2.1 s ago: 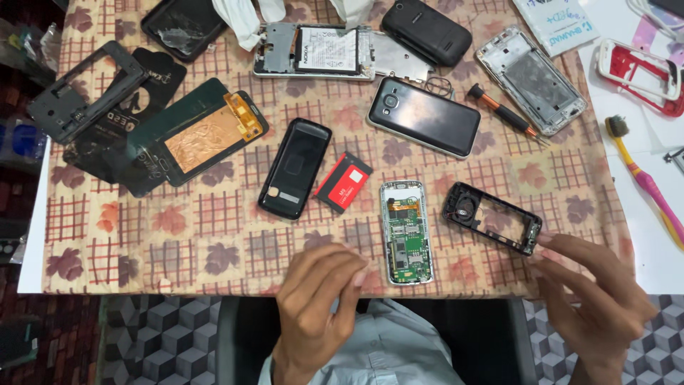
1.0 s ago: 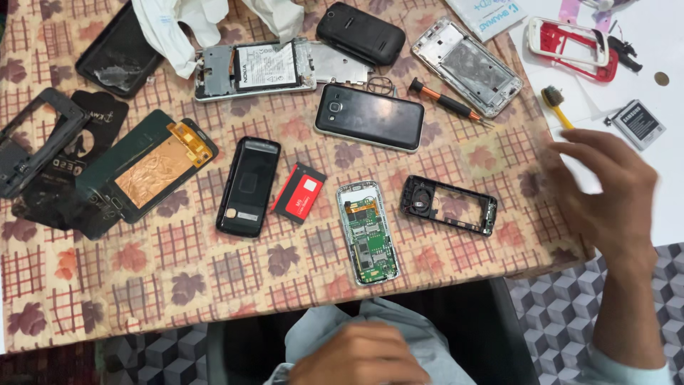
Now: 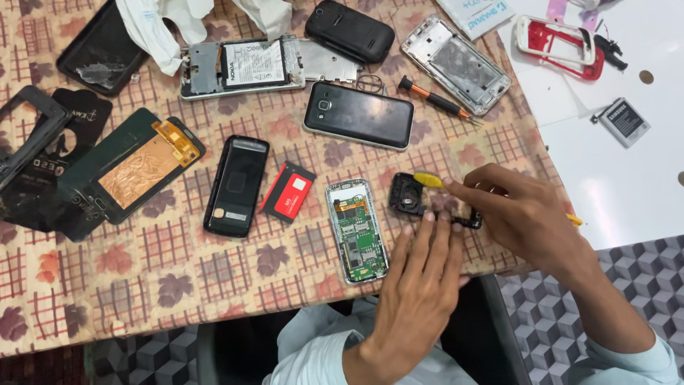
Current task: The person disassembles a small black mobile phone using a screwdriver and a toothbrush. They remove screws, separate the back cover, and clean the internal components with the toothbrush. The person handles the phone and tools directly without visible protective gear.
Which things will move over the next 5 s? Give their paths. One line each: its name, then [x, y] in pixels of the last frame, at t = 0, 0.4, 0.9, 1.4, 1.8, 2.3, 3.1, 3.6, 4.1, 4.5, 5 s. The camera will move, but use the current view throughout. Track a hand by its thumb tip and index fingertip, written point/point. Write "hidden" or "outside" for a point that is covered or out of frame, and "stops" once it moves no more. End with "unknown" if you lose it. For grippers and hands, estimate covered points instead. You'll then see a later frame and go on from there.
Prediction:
yellow and pink toothbrush: [498, 196] [473, 192] [527, 213] [540, 243] [538, 231] [542, 202] [400, 175] [431, 167] [592, 173] [576, 169] [569, 170]
left hand: [469, 277]/[457, 227] [470, 271]/[449, 227] [476, 274]/[452, 221] [473, 273]/[451, 220] [487, 289]/[471, 236] [398, 276]/[351, 231] [394, 261]/[367, 223] [395, 263]/[366, 218] [406, 284]/[384, 250] [362, 291]/[351, 289] [354, 289]/[349, 281]
right hand: [495, 213]/[454, 187] [459, 212]/[427, 187] [504, 222]/[484, 205] [527, 247]/[502, 231] [507, 226]/[495, 203] [514, 198]/[502, 182] [401, 195]/[366, 182] [419, 183]/[394, 172] [572, 161]/[576, 138] [559, 154]/[562, 136] [452, 231]/[456, 181]

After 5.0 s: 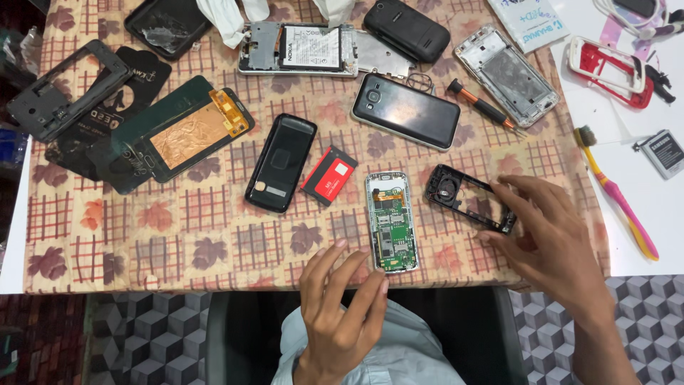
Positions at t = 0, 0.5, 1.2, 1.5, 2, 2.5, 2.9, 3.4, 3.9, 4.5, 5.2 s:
black phone housing frame: [471, 199] [483, 205] [445, 237] [438, 242] [433, 238] [447, 224] [447, 219] [491, 241] [492, 240] [482, 235] [460, 291]
small black speaker module: [447, 187] [456, 188] [418, 225] [416, 230] [419, 239] [421, 243] [511, 212] [515, 162] [526, 182] stops
left hand: [381, 283]/[378, 274] [418, 263]/[410, 239] [417, 232]/[410, 197] [414, 236]/[419, 209] [408, 231]/[410, 208] [406, 232]/[407, 203] [411, 224]/[413, 197] [459, 232]/[466, 189] [523, 381]/[495, 281] [382, 305]/[383, 294] outside/[450, 340]
right hand: [484, 241]/[496, 191] [489, 236]/[521, 191] [457, 268]/[474, 226] [455, 257]/[453, 227] [453, 254]/[466, 218] [429, 246]/[434, 223] [518, 209]/[519, 206] [514, 189]/[524, 176] [535, 366]/[510, 255] [454, 289]/[470, 278] outside

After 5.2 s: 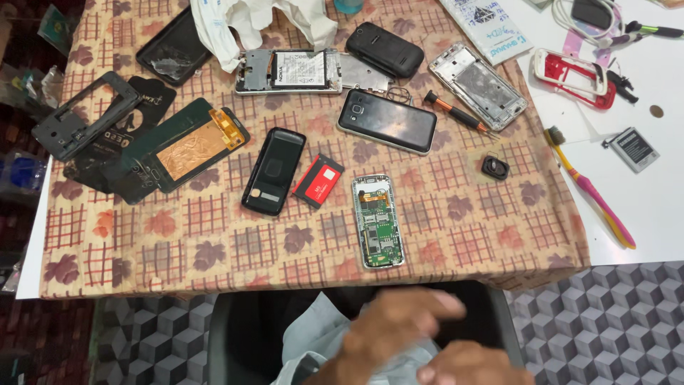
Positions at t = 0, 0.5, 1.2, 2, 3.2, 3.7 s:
black phone housing frame: [444, 271] [416, 324] [375, 378] [404, 311] [466, 292] [455, 293]
small black speaker module: [495, 167] [495, 167] [495, 167] [496, 160] [453, 263] [447, 271]
left hand: outside/[425, 304] [408, 375]/[427, 277] outside/[415, 339] [405, 358]/[395, 273] [448, 292]/[461, 233] [445, 278]/[463, 241]
right hand: outside/[437, 382] outside/[454, 384] [552, 271]/[569, 266] [500, 174]/[500, 147] [462, 277]/[458, 263] [457, 302]/[459, 286]

